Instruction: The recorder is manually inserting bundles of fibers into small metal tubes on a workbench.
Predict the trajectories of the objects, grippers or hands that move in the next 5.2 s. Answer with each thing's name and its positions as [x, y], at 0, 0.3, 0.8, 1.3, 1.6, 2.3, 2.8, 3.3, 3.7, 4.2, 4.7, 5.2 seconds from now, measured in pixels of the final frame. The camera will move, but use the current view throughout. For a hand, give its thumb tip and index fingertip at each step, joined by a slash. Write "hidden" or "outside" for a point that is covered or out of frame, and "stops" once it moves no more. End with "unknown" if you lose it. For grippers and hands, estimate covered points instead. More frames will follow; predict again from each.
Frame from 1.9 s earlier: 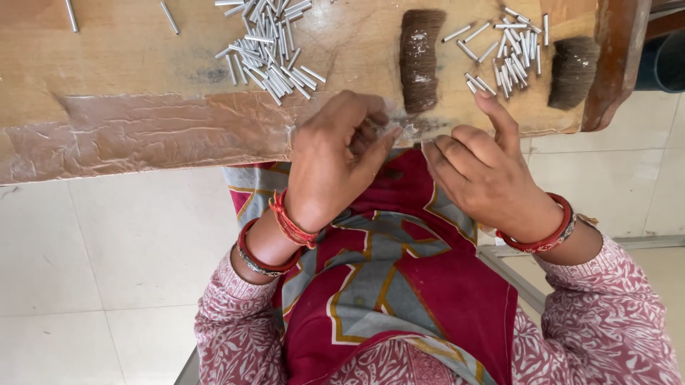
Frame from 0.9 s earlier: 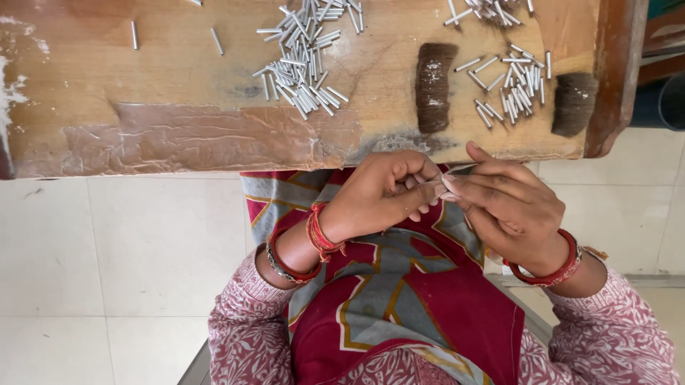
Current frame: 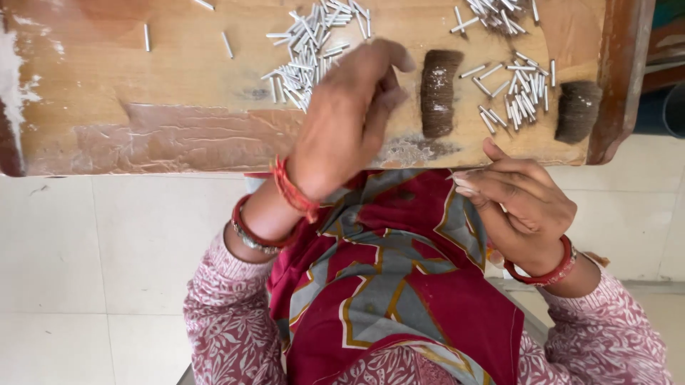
left hand: [392, 92]/[400, 66] [428, 181]/[432, 170] [431, 191]/[430, 182] [426, 175]/[421, 165] [427, 183]/[424, 174] [426, 184]/[428, 179] [431, 191]/[431, 181] [431, 181]/[432, 175] [416, 107]/[443, 70] [433, 136]/[448, 77] [429, 145]/[447, 69] [431, 130]/[434, 78]
right hand: [473, 184]/[464, 170] [468, 193]/[466, 188] [455, 204]/[459, 191] [463, 186]/[455, 169] [444, 200]/[458, 160] [463, 194]/[459, 175] [461, 195]/[456, 183] [463, 188]/[453, 175] [476, 162]/[442, 151] [465, 163]/[449, 156] [452, 167]/[449, 165] [450, 170]/[441, 159]

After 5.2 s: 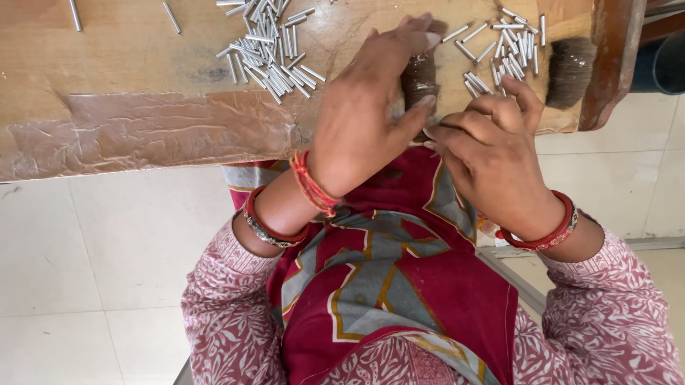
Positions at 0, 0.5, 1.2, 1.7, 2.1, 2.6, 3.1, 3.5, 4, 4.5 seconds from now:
small silver metal tube: hidden hidden hidden hidden [414, 94] [442, 178] [436, 162] [440, 163] [439, 165] [436, 176]
left hand: [420, 105]/[421, 44] [409, 154]/[403, 140] [420, 171]/[423, 171] [297, 9]/[300, 1] [393, 98]/[403, 67] [422, 166]/[422, 156] [418, 156]/[414, 145] [418, 156]/[415, 146] [420, 164]/[414, 153] [423, 173]/[415, 170]
right hand: [443, 147]/[433, 137] [429, 161]/[431, 149] [450, 170]/[436, 156] [457, 158]/[449, 149] [460, 160]/[454, 150] [454, 180]/[457, 170] [444, 167]/[443, 152] [449, 165]/[446, 147] [453, 169]/[451, 150] [443, 176]/[440, 164]

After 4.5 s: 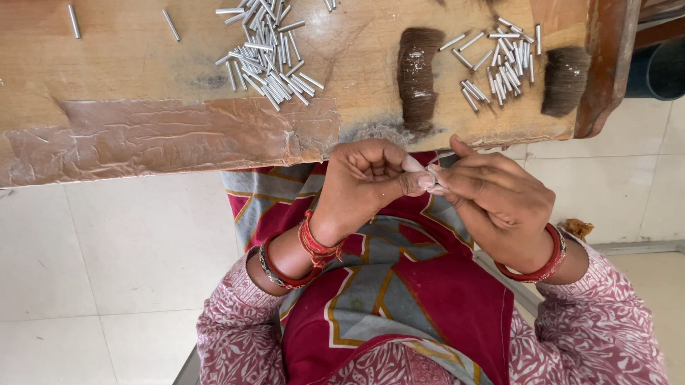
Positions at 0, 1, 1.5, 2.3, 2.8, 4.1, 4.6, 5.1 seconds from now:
small silver metal tube: [436, 183] [470, 86] stops
left hand: [422, 180]/[415, 177] [420, 117]/[432, 48] [418, 120]/[431, 46] [383, 132]/[374, 110] [409, 167]/[410, 159] [316, 32]/[316, 17] [412, 164]/[412, 153] [415, 170]/[416, 162]
right hand: [442, 182]/[439, 171] [441, 149]/[439, 140] [437, 146]/[442, 148] [427, 163]/[425, 148] [436, 176]/[433, 164] [461, 167]/[444, 151] [448, 179]/[449, 169] [440, 184]/[445, 171]

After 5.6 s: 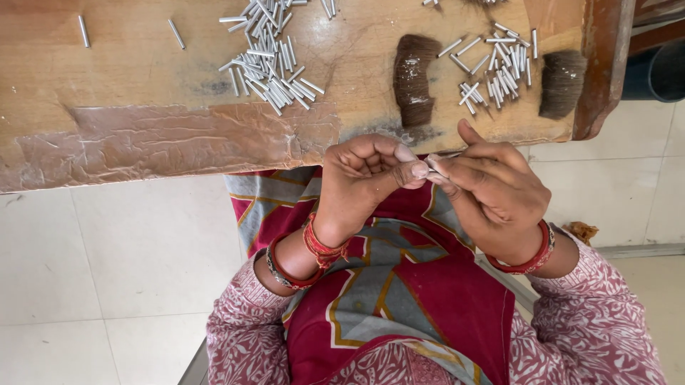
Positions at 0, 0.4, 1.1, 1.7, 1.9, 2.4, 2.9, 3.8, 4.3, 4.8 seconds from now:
brown fiber bundle: [413, 80] [413, 80] [413, 80] [413, 80] [413, 80] [413, 80] [413, 80] [427, 93] [436, 96] [434, 89]
small silver metal tube: [432, 171] [431, 174] [430, 173] [419, 171] [426, 178] [433, 186] hidden hidden hidden hidden
left hand: [412, 166]/[409, 155] [414, 172]/[409, 160] [412, 169]/[409, 163] [399, 166]/[391, 160] [408, 173]/[402, 167] [413, 178]/[410, 171] [383, 101]/[382, 58] [395, 119]/[385, 55] [414, 110]/[397, 44] [416, 171]/[398, 104]
right hand: [441, 173]/[440, 158] [441, 183]/[442, 155] [433, 188]/[439, 157] [426, 181]/[436, 153] [444, 181]/[438, 169] [442, 187]/[436, 176] [460, 126]/[502, 53] [463, 84]/[451, 55] [496, 111]/[482, 22] [506, 164]/[482, 67]

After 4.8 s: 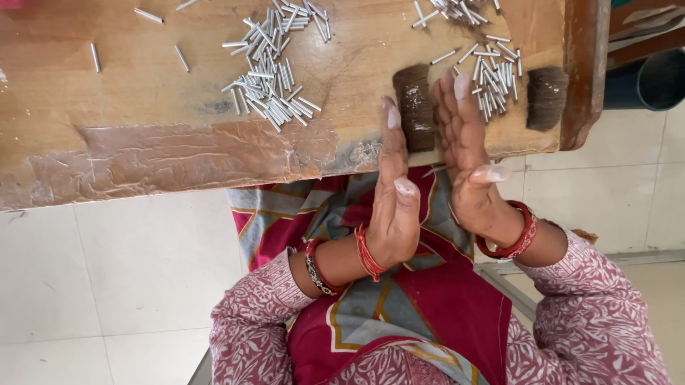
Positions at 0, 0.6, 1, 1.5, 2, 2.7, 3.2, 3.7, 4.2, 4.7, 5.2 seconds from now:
left hand: [405, 181]/[388, 119] [412, 134]/[421, 90] [415, 138]/[425, 60] [417, 141]/[423, 62] [399, 137]/[386, 94] [407, 185]/[406, 175] [414, 190]/[418, 191] [306, 94]/[309, 91] [315, 98]/[327, 76] [409, 180]/[409, 170] [410, 186]/[414, 176]
right hand: [488, 174]/[465, 84] [460, 153]/[428, 153] [438, 160]/[434, 153] [437, 166]/[432, 162] [438, 171]/[425, 157] [430, 188]/[426, 177] [443, 188]/[429, 179] [446, 179]/[436, 170] [448, 179]/[437, 169] [446, 194]/[444, 184] [435, 201]/[440, 188]

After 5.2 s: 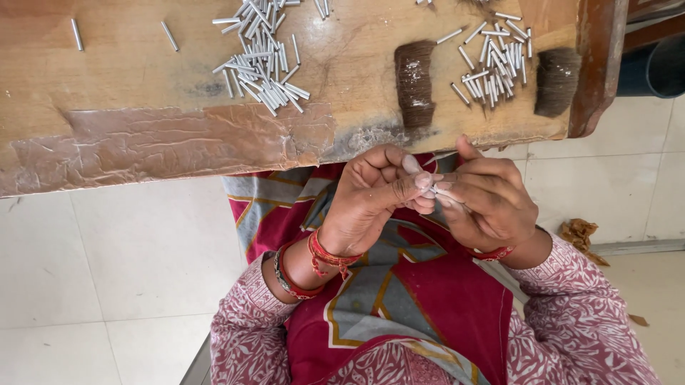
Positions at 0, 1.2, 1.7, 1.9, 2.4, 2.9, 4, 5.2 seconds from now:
small silver metal tube: [432, 189] [430, 180] [436, 187] [452, 132] hidden hidden hidden hidden
left hand: [412, 180]/[416, 169] [415, 176]/[410, 163] [420, 181]/[415, 176] [412, 138]/[416, 114] [408, 116]/[421, 81] [412, 119]/[424, 50] [388, 137]/[378, 119] [375, 128]/[378, 126]
right hand: [437, 195]/[443, 182] [441, 183]/[435, 165] [448, 189]/[439, 172] [469, 139]/[464, 129] [460, 141]/[428, 138] [438, 145]/[435, 145] [429, 161]/[426, 147] [450, 173]/[440, 165]

